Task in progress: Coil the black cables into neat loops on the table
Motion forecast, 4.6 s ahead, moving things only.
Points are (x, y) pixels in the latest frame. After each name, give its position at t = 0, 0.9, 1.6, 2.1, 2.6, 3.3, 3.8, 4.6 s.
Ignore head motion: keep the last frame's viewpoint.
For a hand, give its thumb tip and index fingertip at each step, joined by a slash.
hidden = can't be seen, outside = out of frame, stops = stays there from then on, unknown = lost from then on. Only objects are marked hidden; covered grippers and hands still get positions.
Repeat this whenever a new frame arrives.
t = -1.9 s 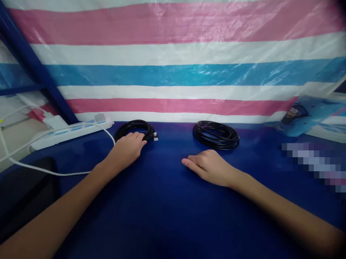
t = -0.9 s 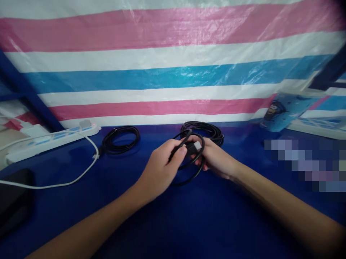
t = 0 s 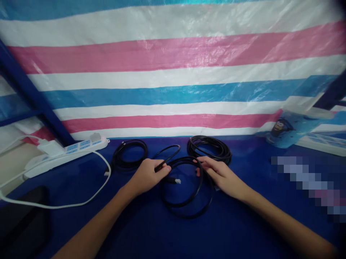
black HDMI cable: (185, 183) (187, 184) (194, 178) hidden (223, 51) (192, 70) (201, 60) (223, 108)
left hand: (171, 167)/(163, 178) (171, 169)/(171, 176) (170, 168)/(168, 181) unknown
right hand: (201, 166)/(193, 163) (203, 165)/(198, 172) (223, 146)/(215, 145) (162, 184)/(152, 148) (241, 39)/(212, 48) (206, 79)/(177, 78) unknown

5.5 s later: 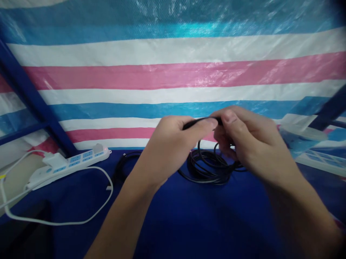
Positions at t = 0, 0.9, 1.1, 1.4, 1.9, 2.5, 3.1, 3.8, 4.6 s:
black HDMI cable: (208, 144) (212, 127) (209, 131) (209, 135) (206, 145) (202, 123) (213, 147) (198, 109) (202, 130)
left hand: (217, 119)/(199, 141) (181, 97)/(176, 125) (185, 100)/(191, 123) (187, 94)/(187, 124) (208, 103)/(197, 143) (177, 90)/(178, 124) (201, 103)/(188, 130) (151, 102)/(157, 131) (160, 96)/(167, 126)
right hand: (221, 112)/(215, 134) (257, 96)/(220, 106) (238, 96)/(215, 121) (242, 100)/(213, 120) (215, 115)/(212, 134) (234, 102)/(219, 115) (231, 113)/(216, 126) (198, 133)/(207, 100) (214, 114)/(220, 118)

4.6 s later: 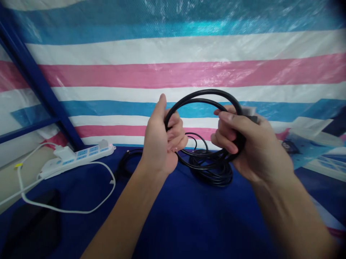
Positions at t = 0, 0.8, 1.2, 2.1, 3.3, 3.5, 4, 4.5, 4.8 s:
black HDMI cable: (203, 129) (200, 153) (201, 142) (172, 107) (205, 123) (203, 124) (201, 135) (204, 135) (195, 131)
left hand: (164, 95)/(169, 125) (206, 98)/(186, 142) (192, 90)/(173, 127) (131, 98)/(137, 126) (167, 103)/(171, 131) (167, 123)/(172, 144) (181, 99)/(192, 130) (211, 122)/(193, 140) (201, 117)/(186, 134)
right hand: (216, 115)/(222, 119) (195, 135)/(196, 136) (209, 118)/(220, 127) (245, 106)/(200, 103) (223, 114)/(228, 111) (216, 117)/(222, 114) (210, 121)/(213, 120) (205, 128)/(205, 130) (194, 127)/(203, 134)

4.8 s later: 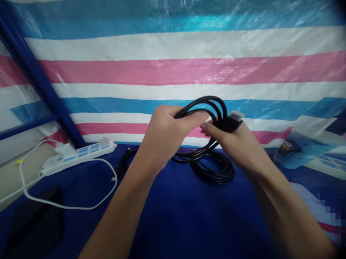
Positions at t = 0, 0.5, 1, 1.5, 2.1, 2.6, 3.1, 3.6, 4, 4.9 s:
black HDMI cable: (200, 128) (210, 119) (198, 104) (211, 117) (217, 120) (205, 105) (212, 145) (218, 125) (212, 140) (212, 117)
left hand: (207, 112)/(192, 130) (207, 115)/(195, 124) (175, 92)/(162, 119) (189, 103)/(164, 121) (203, 118)/(185, 127) (179, 96)/(160, 120) (214, 126)/(190, 138) (214, 116)/(210, 118) (201, 113)/(201, 112) (175, 94)/(180, 109)
right hand: (198, 124)/(207, 131) (237, 101)/(232, 106) (211, 114)/(203, 118) (217, 114)/(211, 119) (224, 118)/(226, 117) (233, 113)/(217, 105) (219, 122)/(225, 130) (228, 107)/(229, 109) (217, 122)/(213, 124) (233, 107)/(230, 104)

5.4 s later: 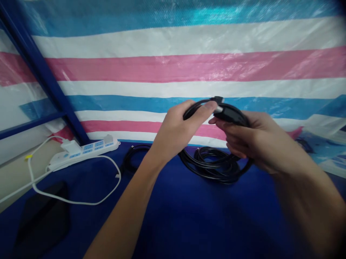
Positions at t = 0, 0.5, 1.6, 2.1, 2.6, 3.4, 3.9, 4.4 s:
black HDMI cable: (214, 138) (212, 143) (217, 126) (224, 149) (219, 160) stops
black HDMI cable: (136, 158) (136, 158) (136, 158) (136, 158) (136, 158) (136, 158) (133, 179) outside
left hand: (216, 102)/(205, 123) (220, 123)/(213, 127) (204, 120)/(201, 118) (216, 137)/(210, 142) (209, 152)/(202, 148) (200, 158)/(194, 151) (166, 176)/(161, 166) (190, 212)/(191, 193)
right hand: (217, 128)/(215, 129) (215, 123)/(216, 118) (223, 121)/(221, 115) (226, 129)/(215, 126) (213, 149)/(214, 145) (214, 146)/(212, 143) (186, 184)/(181, 178) (187, 182)/(187, 185)

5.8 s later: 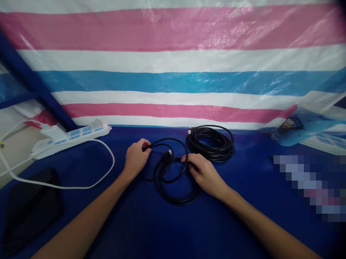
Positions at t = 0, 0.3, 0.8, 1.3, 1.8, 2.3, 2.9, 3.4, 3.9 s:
left hand: (153, 144)/(149, 144) (146, 141)/(143, 141) (149, 150)/(151, 144) (155, 155)/(157, 150) (143, 140)/(145, 141) (131, 135)/(136, 143) (140, 146)/(130, 150) (153, 150)/(145, 161) (171, 169)/(165, 180)
right hand: (192, 166)/(181, 162) (192, 161)/(185, 162) (201, 159)/(194, 158) (203, 158)/(212, 172) (209, 158)/(218, 173) (210, 158)/(216, 173) (210, 159)/(215, 172) (198, 175)/(209, 186) (175, 206)/(177, 204)

